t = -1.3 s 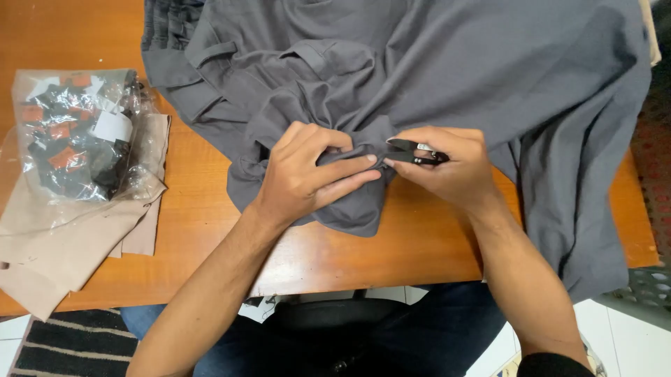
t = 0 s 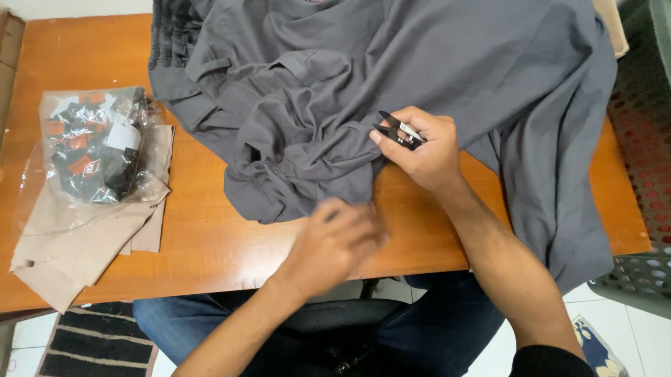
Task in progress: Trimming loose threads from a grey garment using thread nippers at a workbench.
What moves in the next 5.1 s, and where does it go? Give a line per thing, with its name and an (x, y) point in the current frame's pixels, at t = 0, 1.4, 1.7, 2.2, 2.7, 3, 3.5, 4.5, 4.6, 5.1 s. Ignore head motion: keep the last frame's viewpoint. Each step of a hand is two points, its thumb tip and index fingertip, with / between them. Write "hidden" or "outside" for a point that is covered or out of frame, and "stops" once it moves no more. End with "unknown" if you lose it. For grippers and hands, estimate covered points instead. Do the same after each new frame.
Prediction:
grey garment: (396, 96) (383, 91) (373, 87) (387, 87) (388, 91) (386, 96) (390, 110) (387, 115) (389, 115) (393, 120)
black and silver thread nippers: (401, 131) (404, 119) (415, 111) (389, 124) (406, 171) (431, 190) (451, 202) stops
left hand: (371, 235)/(387, 239) (317, 158)/(310, 147) (303, 152)/(323, 121) (259, 150)/(294, 118) (266, 169)/(273, 174) (277, 174)/(273, 180) (288, 195)/(291, 195) (345, 166)/(348, 187) (344, 170)/(343, 196) (385, 224)/(386, 238)
right hand: (375, 133)/(388, 133) (393, 118)/(400, 120) (402, 101)/(405, 120) (353, 146)/(393, 126) (390, 191)/(422, 178) (424, 194)/(433, 177) (379, 206)/(393, 161) (384, 219)/(387, 236) (384, 217)/(387, 230) (400, 222)/(383, 228)

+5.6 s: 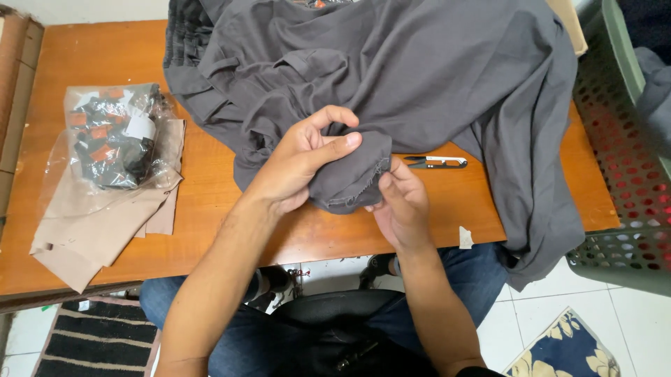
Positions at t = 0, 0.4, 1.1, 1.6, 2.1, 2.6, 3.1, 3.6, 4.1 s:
grey garment: (385, 93) (384, 94) (378, 85) (371, 81) (369, 79) stops
black and silver thread nippers: (436, 162) (436, 162) (432, 165) (418, 146) (413, 118) (415, 118) (413, 121) (370, 118) (362, 115)
left hand: (353, 142)/(357, 126) (376, 169)/(383, 152) (352, 135)/(362, 142) (354, 145)/(368, 154) (362, 170)/(349, 119) (353, 139)/(366, 125) (349, 135)/(363, 121) (351, 138)/(363, 119) (353, 141)/(365, 123)
right hand: (383, 173)/(376, 172) (398, 167)/(402, 151) (432, 179)/(435, 163) (415, 159)/(425, 150) (394, 134)/(399, 128) (396, 136)/(405, 129) (405, 145)/(410, 111) (389, 135)/(385, 135) (382, 132)/(378, 138)

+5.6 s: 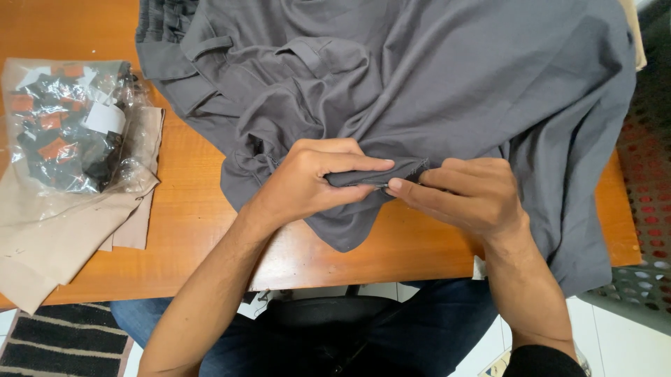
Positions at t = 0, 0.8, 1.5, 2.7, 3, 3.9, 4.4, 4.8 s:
grey garment: (399, 92) (405, 92) (405, 92) (411, 96) stops
black and silver thread nippers: (388, 186) (474, 145) (419, 143) (401, 171) (397, 166) (391, 163) (396, 168) (402, 164)
left hand: (375, 182)/(390, 162) (364, 170)/(382, 148) (363, 143)/(366, 134) (373, 183)/(373, 160) (370, 175)/(371, 156) stops
right hand: (402, 177)/(402, 193) (431, 175)/(433, 127) (377, 155)/(392, 148) (407, 175)/(389, 168) (405, 165)/(389, 164) (400, 161)/(388, 165) (403, 168)/(391, 167) (409, 158)/(395, 157)

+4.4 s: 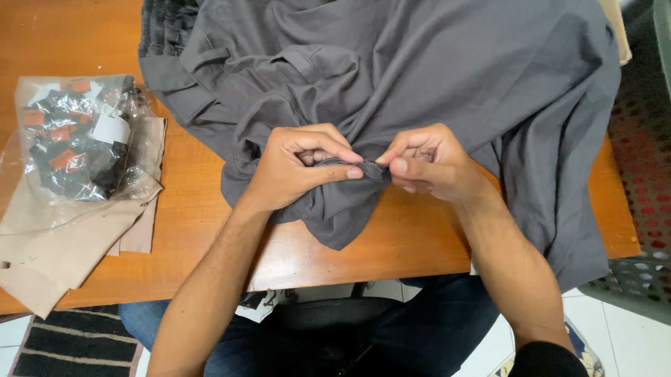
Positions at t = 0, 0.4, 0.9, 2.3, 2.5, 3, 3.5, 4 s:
black and silver thread nippers: (386, 165) (391, 161) (410, 150) (423, 176) (428, 167) (424, 146) (418, 141) (383, 156)
left hand: (362, 174)/(361, 156) (360, 174)/(357, 156) (363, 177)/(362, 165) (371, 188)/(372, 184) (369, 158)/(367, 141) (366, 155)/(390, 152) (367, 150)/(376, 144) (354, 149)/(362, 138)
right hand: (393, 165)/(382, 165) (397, 155)/(384, 154) (380, 161)/(384, 146) (406, 152)/(405, 157) (411, 143)/(409, 151) (404, 135)/(412, 131) (396, 146)/(402, 127) (392, 152)/(390, 146)

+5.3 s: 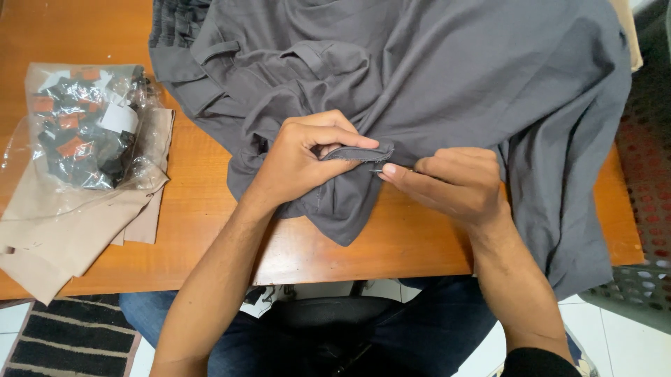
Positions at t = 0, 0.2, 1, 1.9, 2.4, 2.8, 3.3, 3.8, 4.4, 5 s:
black and silver thread nippers: (390, 172) (433, 183) (420, 144) (421, 153) (413, 152) (409, 155) (421, 149) (427, 156) (415, 163) (414, 159)
left hand: (366, 155)/(371, 144) (360, 150)/(364, 138) (357, 142)/(364, 144) (370, 149)/(370, 139) (381, 154)/(385, 144) (378, 152)/(377, 148) (373, 149)/(374, 151) (373, 152)/(374, 152) (386, 164)/(387, 165) (391, 170)/(388, 172)
right hand: (392, 166)/(389, 174) (412, 182)/(414, 182) (387, 155)/(390, 125) (389, 164)/(394, 150) (384, 156)/(389, 150) (384, 156)/(387, 151) (394, 153)/(397, 146) (410, 154)/(416, 142) (419, 159)/(416, 153) (420, 155)/(418, 154)

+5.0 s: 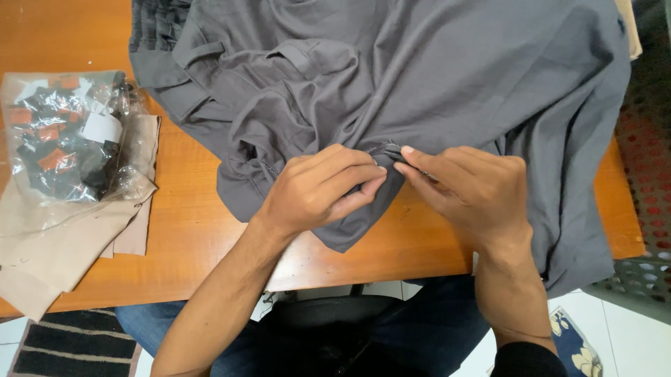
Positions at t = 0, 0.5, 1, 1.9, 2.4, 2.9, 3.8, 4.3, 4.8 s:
black and silver thread nippers: (407, 161) (481, 130) (430, 152) (415, 161) (411, 165) (405, 167) stops
left hand: (382, 175)/(380, 177) (392, 242)/(357, 255) (381, 168)/(384, 153) (380, 172)/(384, 157) (380, 180)/(383, 168) stops
right hand: (413, 157)/(411, 157) (446, 136)/(453, 107) (391, 168)/(400, 154) (402, 173)/(402, 154) (396, 179)/(397, 162) stops

